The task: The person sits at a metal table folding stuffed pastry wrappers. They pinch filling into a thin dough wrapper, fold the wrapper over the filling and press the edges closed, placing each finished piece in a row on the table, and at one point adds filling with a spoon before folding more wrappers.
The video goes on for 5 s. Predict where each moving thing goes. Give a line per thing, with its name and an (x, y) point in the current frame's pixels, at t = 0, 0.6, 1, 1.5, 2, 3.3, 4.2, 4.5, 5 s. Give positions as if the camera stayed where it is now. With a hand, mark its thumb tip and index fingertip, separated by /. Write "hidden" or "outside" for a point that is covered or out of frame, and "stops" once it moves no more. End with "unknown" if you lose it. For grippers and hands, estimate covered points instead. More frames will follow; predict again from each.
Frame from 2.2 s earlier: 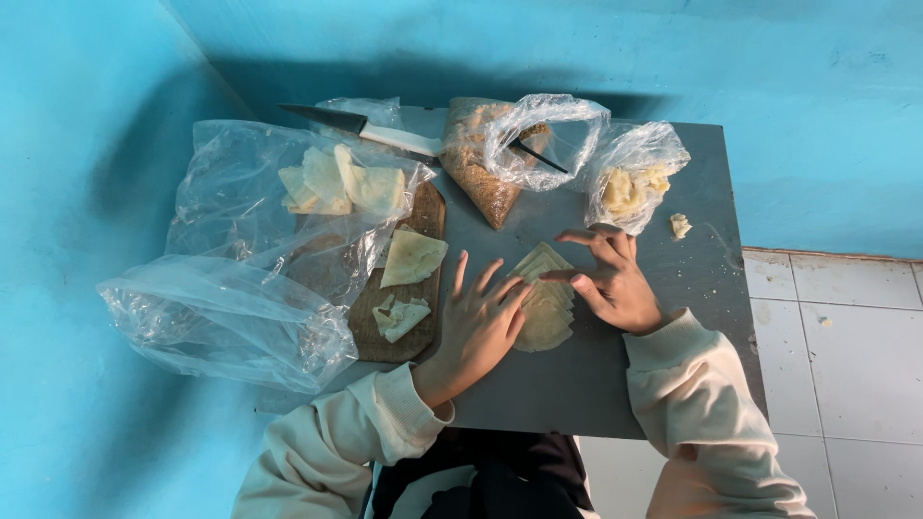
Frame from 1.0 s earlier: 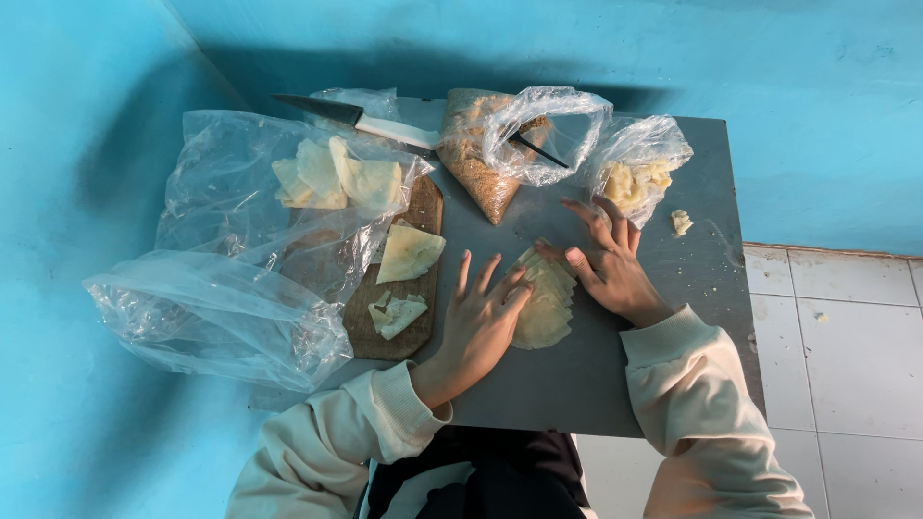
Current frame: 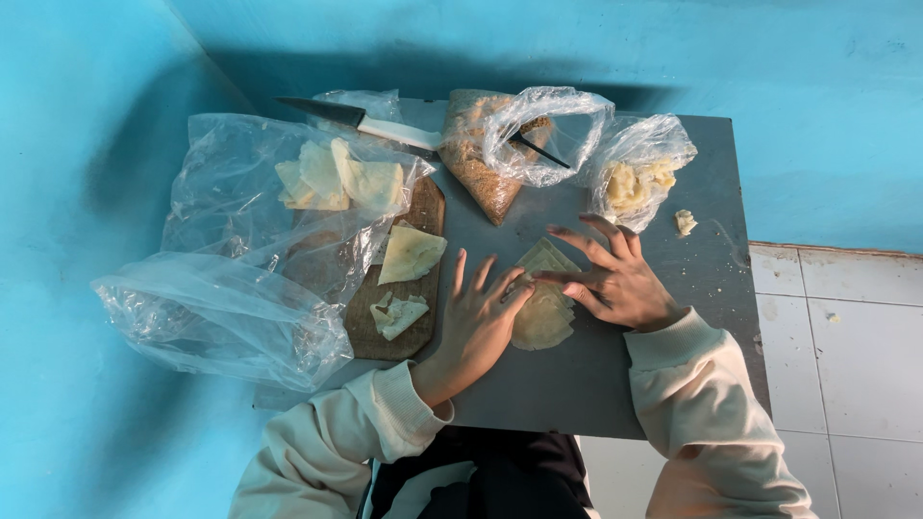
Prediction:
left hand: (517, 301)/(527, 287) (519, 298)/(528, 286) (517, 298)/(530, 285) (519, 302)/(531, 283) (514, 294)/(522, 266) (546, 317)/(530, 250) (547, 318)/(540, 268) stops
right hand: (561, 294)/(539, 279) (558, 275)/(539, 259) (559, 258)/(540, 243) (575, 246)/(556, 218) (655, 219)/(645, 191) (565, 308)/(547, 282) (570, 275)/(554, 245) (574, 258)/(560, 229) (569, 337)/(547, 302)

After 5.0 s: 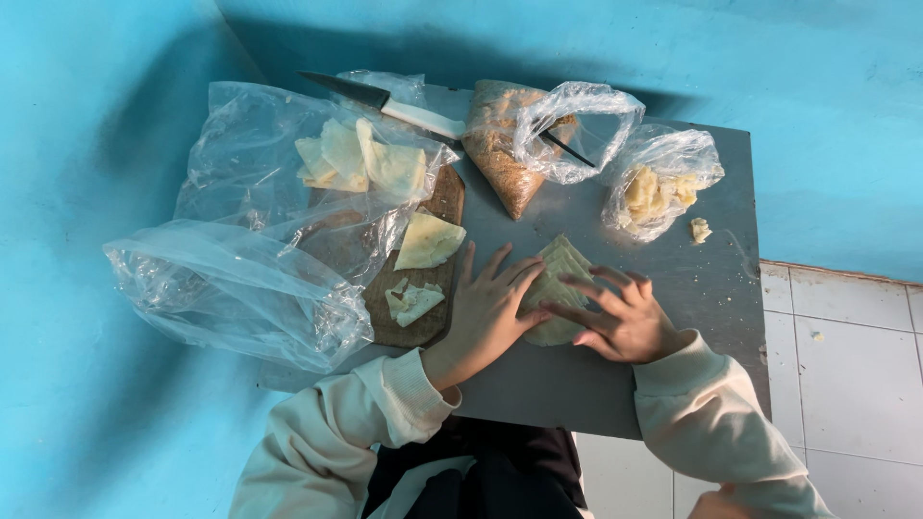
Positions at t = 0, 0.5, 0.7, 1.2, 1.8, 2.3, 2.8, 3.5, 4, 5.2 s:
left hand: (545, 317)/(538, 264) (545, 318)/(537, 263) (547, 318)/(539, 264) (546, 317)/(523, 254) (546, 318)/(541, 272) (544, 319)/(537, 271) (554, 285)/(552, 251) (647, 140)/(672, 103) (666, 121)/(649, 123) (680, 130)/(677, 127)
right hand: (567, 338)/(548, 302) (568, 312)/(552, 283) (571, 305)/(555, 275) (564, 306)/(548, 270) (572, 272)/(555, 238) (617, 230)/(617, 196) (673, 219)/(652, 182) (720, 90)/(658, 116) (774, 104)/(676, 98) (729, 111)/(689, 70)

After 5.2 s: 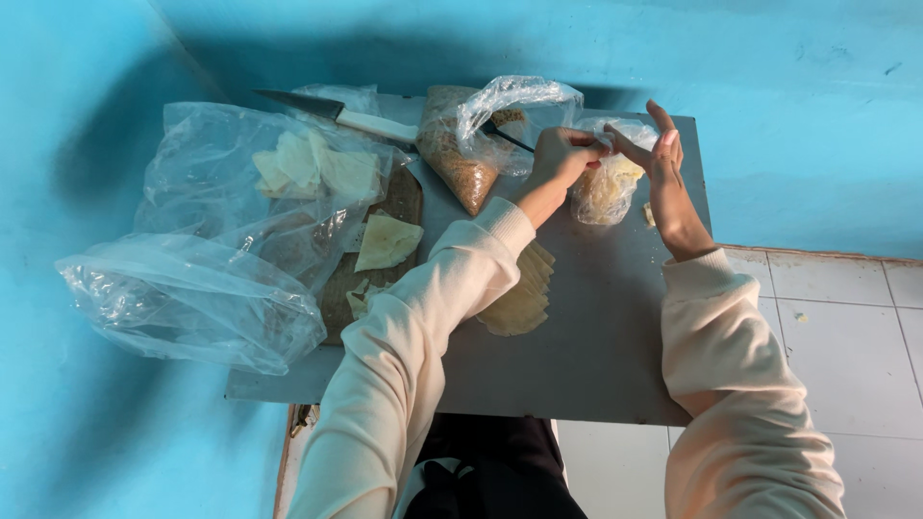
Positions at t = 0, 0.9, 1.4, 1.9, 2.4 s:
left hand: (635, 122)/(633, 120) (639, 117)/(638, 119) (638, 109)/(635, 117) (616, 123)/(598, 95) (511, 271)/(519, 251)
right hand: (671, 97)/(635, 65) (616, 146)/(601, 124) (631, 137)/(592, 133) (583, 246)/(583, 239) (556, 299)/(558, 284)

